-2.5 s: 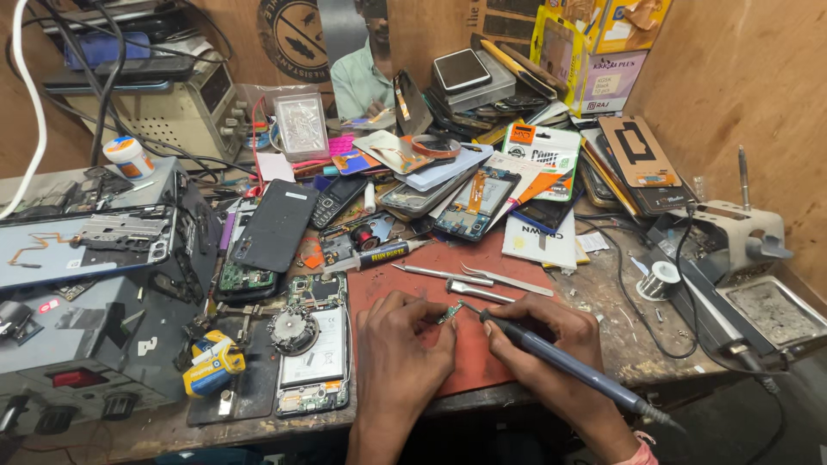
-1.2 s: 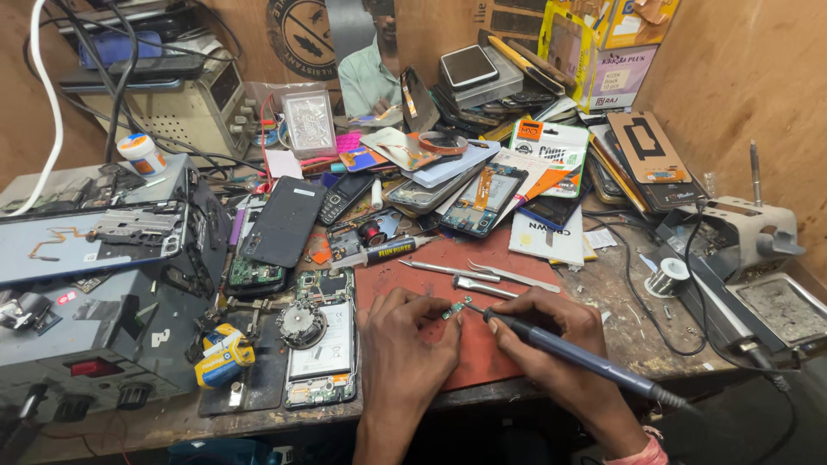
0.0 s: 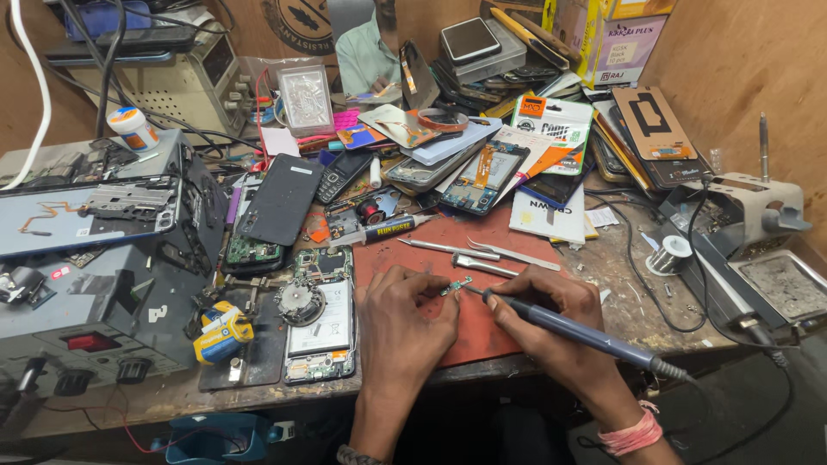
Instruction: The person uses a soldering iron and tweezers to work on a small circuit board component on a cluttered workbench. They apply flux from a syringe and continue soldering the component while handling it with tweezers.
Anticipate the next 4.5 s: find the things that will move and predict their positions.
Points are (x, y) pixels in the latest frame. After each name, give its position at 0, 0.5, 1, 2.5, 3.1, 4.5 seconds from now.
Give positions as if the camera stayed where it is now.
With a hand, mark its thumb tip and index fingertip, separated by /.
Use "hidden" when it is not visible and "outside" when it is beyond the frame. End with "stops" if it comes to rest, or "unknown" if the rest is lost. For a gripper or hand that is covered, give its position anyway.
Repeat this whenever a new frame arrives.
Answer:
left hand: (455, 297)/(444, 286) (455, 296)/(444, 287) (455, 295)/(442, 288) (451, 294)/(441, 282) (477, 312)/(469, 300) (454, 295)/(442, 287)
right hand: (497, 302)/(502, 293) (497, 302)/(502, 293) (496, 302)/(501, 291) (510, 286)/(511, 275) (491, 298)/(499, 271) (494, 301)/(498, 287)

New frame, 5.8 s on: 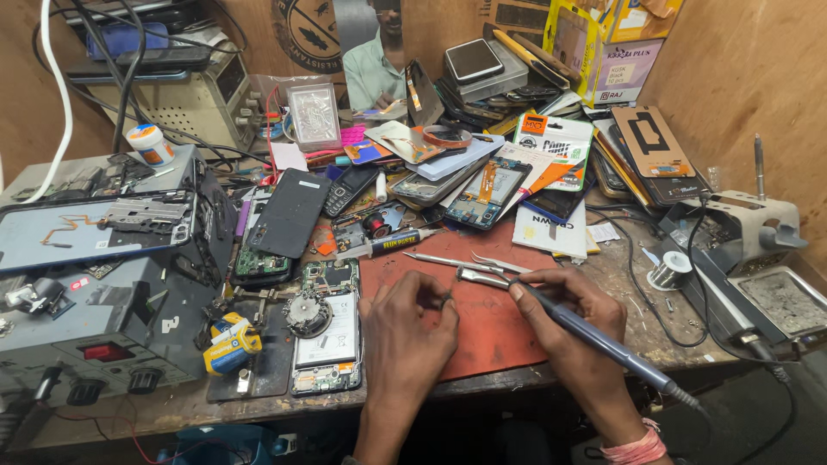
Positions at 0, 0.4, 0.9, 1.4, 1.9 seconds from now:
blue-grey soldering iron: (591, 336) (590, 339) (587, 341) (571, 344) (579, 332)
left hand: (451, 305)/(440, 294) (446, 296)/(440, 292) (429, 283)/(431, 279) (447, 308)/(438, 289) (445, 304)/(439, 294)
right hand: (519, 289)/(523, 278) (510, 301)/(516, 293) (510, 303)/(515, 290) (497, 321)/(495, 300) (514, 297)/(516, 272)

